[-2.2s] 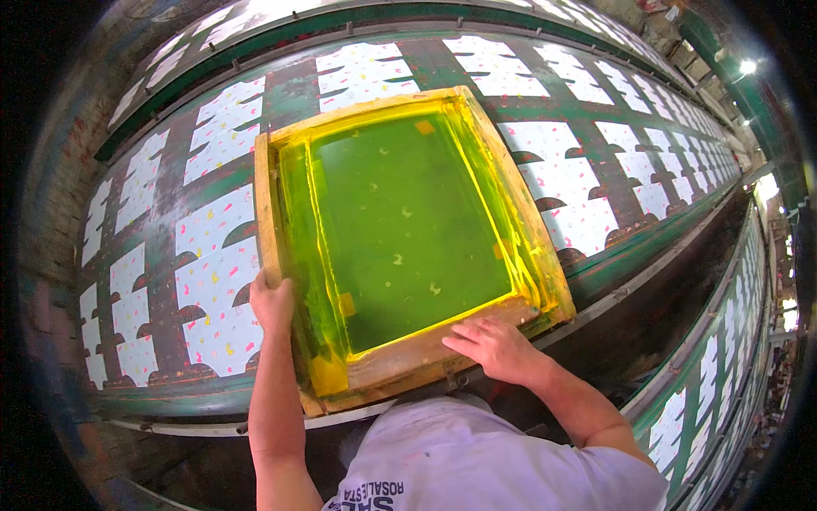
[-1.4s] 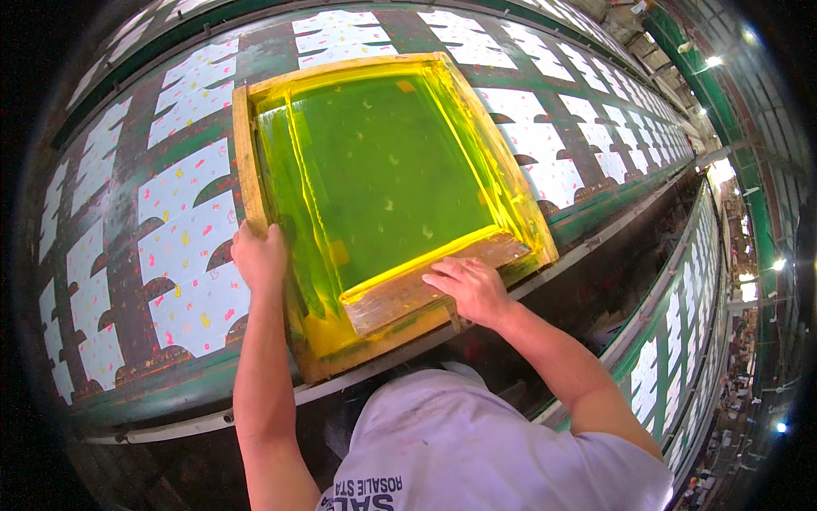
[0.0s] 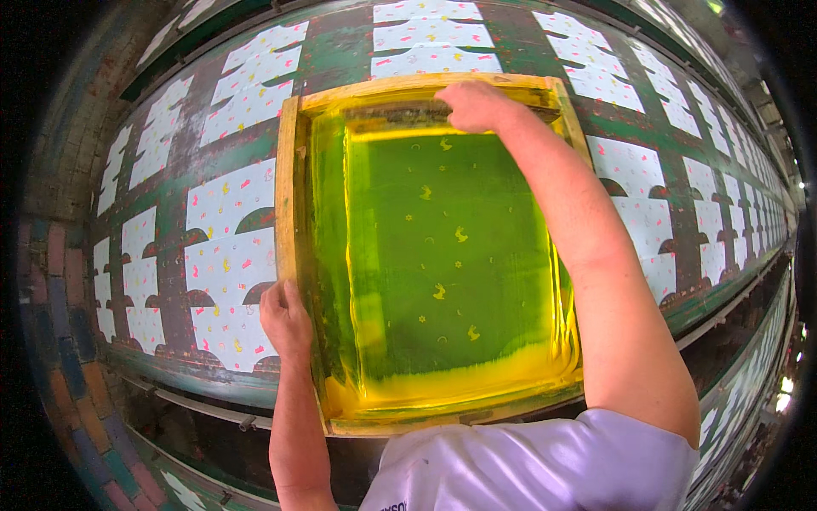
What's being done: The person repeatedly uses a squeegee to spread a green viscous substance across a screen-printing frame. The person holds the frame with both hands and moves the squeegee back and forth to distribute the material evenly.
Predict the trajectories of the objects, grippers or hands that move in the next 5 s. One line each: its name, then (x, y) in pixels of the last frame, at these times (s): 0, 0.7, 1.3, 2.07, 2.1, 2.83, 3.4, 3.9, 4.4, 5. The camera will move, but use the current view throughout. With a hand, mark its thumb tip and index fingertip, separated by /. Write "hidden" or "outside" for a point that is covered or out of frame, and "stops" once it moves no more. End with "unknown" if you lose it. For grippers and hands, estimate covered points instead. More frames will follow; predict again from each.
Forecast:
wooden screen-printing frame with green mesh: (434, 249) (450, 265) (454, 234) (458, 253) (458, 253) (527, 232) (634, 232) (646, 234) (600, 230) (623, 238)
wooden squeegee: (447, 115) (476, 360) (472, 392) (468, 399) (468, 399) (519, 382) (636, 350) (647, 345) (607, 350) (655, 339)
left hand: (289, 282)/(286, 285) (308, 270)/(289, 265) (299, 263)/(280, 266) (299, 277)/(278, 287) (301, 281)/(279, 289) (308, 262)/(293, 267) (503, 256)/(491, 271) (522, 257)/(503, 268) (525, 257)/(499, 259) (542, 247)/(519, 244)
right hand: (460, 111)/(438, 102) (484, 364)/(464, 353) (475, 418)/(477, 391) (583, 307)/(604, 271) (584, 308)/(604, 272) (635, 282)/(646, 252) (688, 273)/(697, 250) (694, 291)/(716, 265) (698, 303)/(717, 275) (664, 347)/(657, 339)

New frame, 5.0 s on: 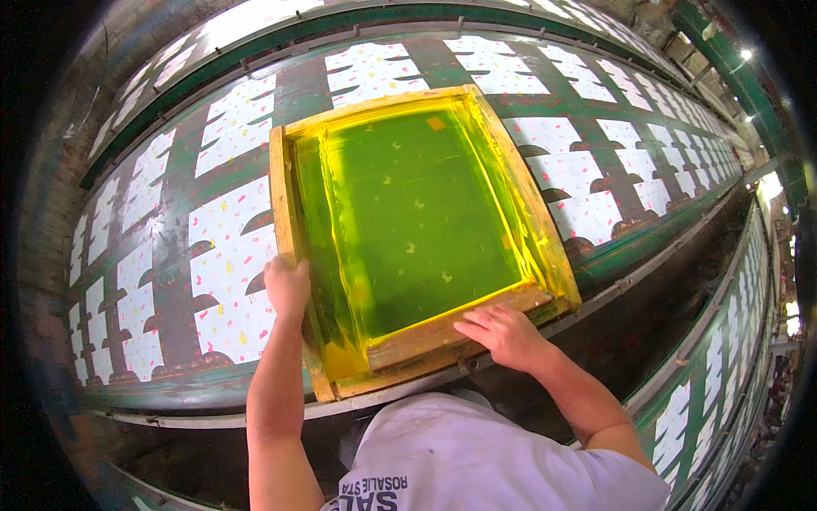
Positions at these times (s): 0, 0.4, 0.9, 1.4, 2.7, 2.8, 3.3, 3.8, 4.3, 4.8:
wooden screen-printing frame with green mesh: (415, 230) (412, 238) (407, 232) (403, 224) (413, 231) (413, 232) (415, 222) (429, 217) (419, 218) (448, 204)
wooden squeegee: (460, 327) (465, 335) (440, 273) (398, 140) (442, 267) (449, 296) (456, 331) (451, 334) (452, 342) (471, 331)
left hand: (303, 261)/(287, 264) (304, 250)/(286, 251) (299, 251)/(281, 250) (287, 263)/(274, 264) (293, 249)/(281, 249) (298, 248)/(281, 250) (295, 249)/(276, 259) (284, 250)/(268, 272) (293, 263)/(274, 275) (281, 256)/(268, 267)
right hand: (484, 335)/(461, 327) (479, 332)/(458, 325) (451, 278)/(428, 268) (401, 142)/(384, 140) (452, 268)/(429, 263) (461, 296)/(435, 290) (443, 359)/(441, 328) (544, 246)/(547, 216) (561, 217)/(552, 210) (579, 198)/(564, 180)

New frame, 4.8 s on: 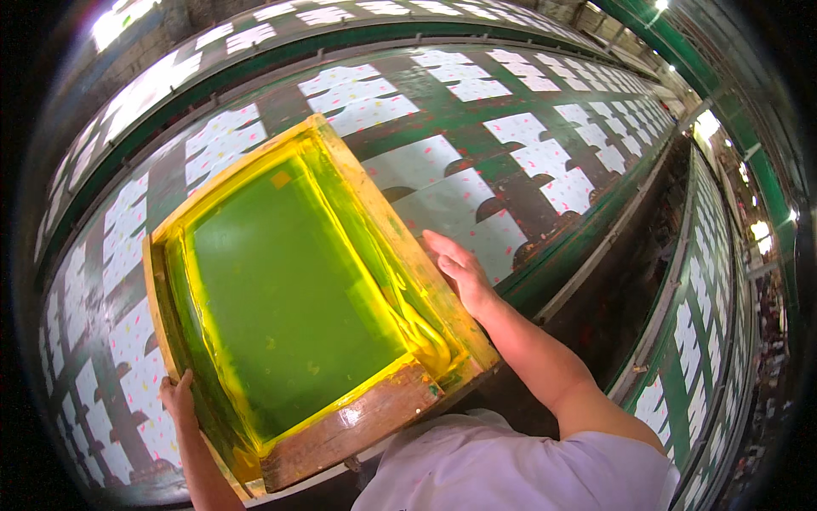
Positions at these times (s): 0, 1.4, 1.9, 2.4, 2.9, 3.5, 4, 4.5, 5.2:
wooden screen-printing frame with green mesh: (300, 300) (452, 220) (433, 236) (450, 239) (444, 238) (431, 231) (429, 232) (439, 239) (437, 234)
wooden squeegee: (354, 425) (515, 315) (517, 303) (517, 309) (480, 267) (391, 142) (393, 147) (467, 242) (515, 310)
left hand: (186, 370)/(180, 382) (336, 300)/(320, 320) (347, 292)/(325, 301) (356, 279)/(335, 289) (347, 276)/(323, 282) (340, 290)/(325, 296) (337, 290)/(326, 297) (338, 278)/(325, 287) (340, 280)/(315, 296)
right hand: (440, 261)/(428, 234) (546, 218)/(541, 193) (538, 309)/(521, 304) (527, 308)/(508, 307) (489, 269)/(469, 266) (398, 143)/(376, 142) (399, 145)/(383, 139) (474, 239)/(453, 240) (517, 338)/(503, 314)

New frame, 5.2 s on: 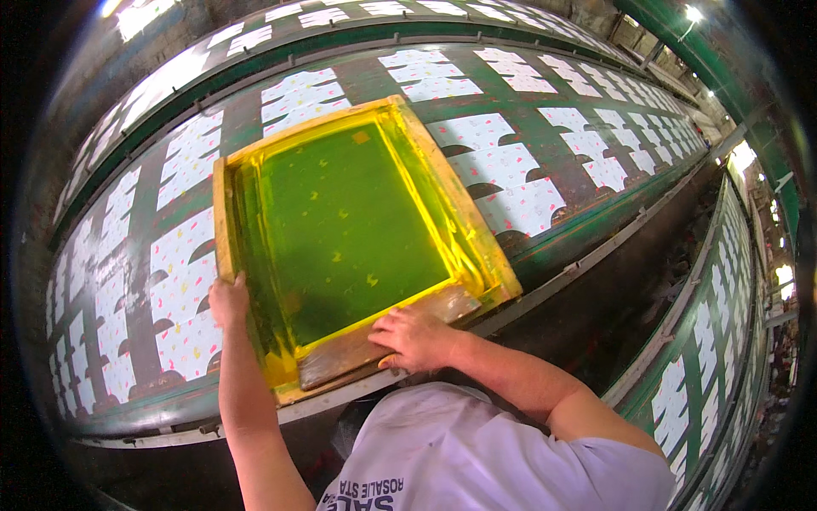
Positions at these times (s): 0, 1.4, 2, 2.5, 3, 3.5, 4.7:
wooden screen-printing frame with green mesh: (352, 240) (373, 222) (479, 179) (505, 173) (488, 191) (493, 178) (486, 183)
wooden squeegee: (388, 337) (397, 337) (521, 274) (551, 258) (557, 247) (556, 241) (455, 104)
left hand: (241, 274)/(225, 284) (232, 283)/(224, 290) (347, 221)/(339, 227) (401, 213)/(393, 221) (405, 214)/(390, 218) (416, 204)/(399, 207) (398, 207)/(384, 216)
right hand: (381, 369)/(374, 338) (497, 235)/(491, 206) (575, 207)/(571, 185) (590, 204)/(587, 184) (576, 254)/(563, 245) (569, 234)/(552, 234) (466, 106)/(447, 102)

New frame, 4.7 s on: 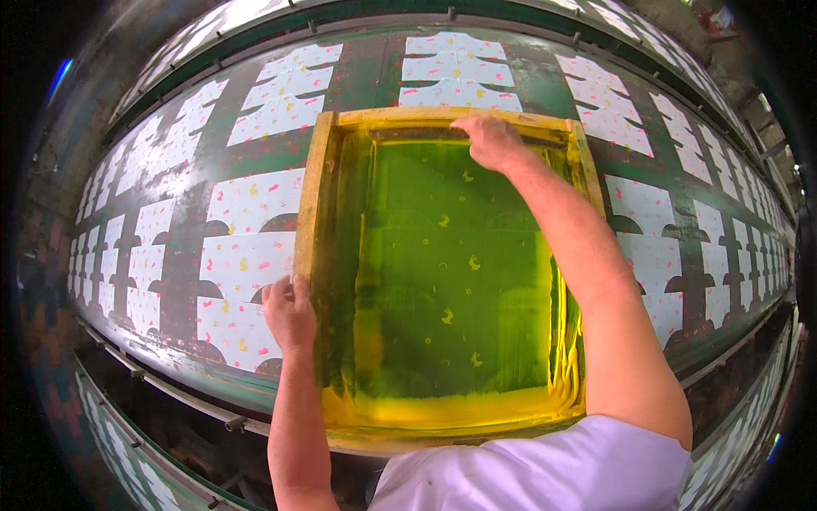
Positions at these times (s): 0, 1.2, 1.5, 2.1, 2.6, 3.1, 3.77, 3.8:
wooden screen-printing frame with green mesh: (453, 271) (458, 295) (465, 283) (476, 281) (480, 286) (551, 273) (652, 276) (652, 277)
wooden squeegee: (466, 133) (465, 398) (461, 418) (456, 414) (465, 426) (527, 414) (643, 390) (644, 390)
left hand: (298, 278)/(288, 278) (320, 271)/(300, 260) (320, 279)/(294, 254) (308, 282)/(284, 285) (307, 290)/(291, 291) (345, 272)/(332, 278) (543, 296)/(531, 306) (545, 296)/(532, 307)
right hand: (481, 140)/(455, 126) (477, 403)/(451, 389) (470, 430)/(446, 411) (582, 364)/(607, 332) (599, 364)/(612, 336) (647, 343)/(655, 318) (693, 336)/(700, 314) (695, 336)/(701, 315)

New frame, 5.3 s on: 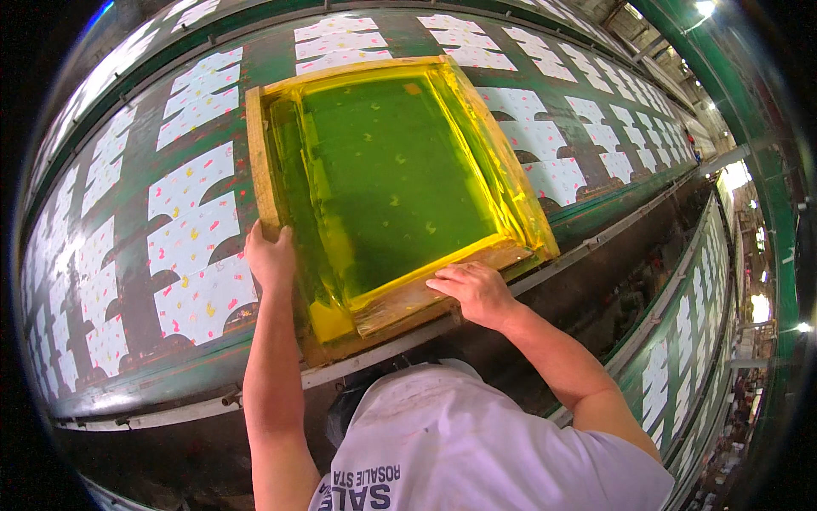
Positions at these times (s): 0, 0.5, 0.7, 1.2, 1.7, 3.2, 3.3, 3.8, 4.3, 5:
wooden screen-printing frame with green mesh: (389, 194) (384, 190) (382, 187) (375, 182) (385, 192) (410, 179) (406, 178) (411, 171) (475, 153) (538, 148)
wooden squeegee: (440, 285) (393, 161) (374, 115) (369, 80) (389, 139) (438, 290) (439, 292) (452, 290) (519, 253) (574, 233)
left hand: (284, 228)/(261, 221) (274, 231)/(259, 231) (267, 239)/(256, 240) (263, 245)/(254, 246) (263, 233)/(256, 235) (268, 233)/(248, 250) (267, 235)/(248, 253) (269, 247)/(256, 256) (331, 211)/(324, 216) (452, 187)/(437, 187)
right hand: (454, 289)/(433, 281) (401, 162)/(378, 159) (382, 115)/(360, 114) (380, 76)/(359, 72) (398, 138)/(380, 139) (523, 233)/(533, 200) (518, 232)/(529, 198) (534, 226)/(535, 196) (573, 199)/(573, 174) (604, 199)/(604, 179)

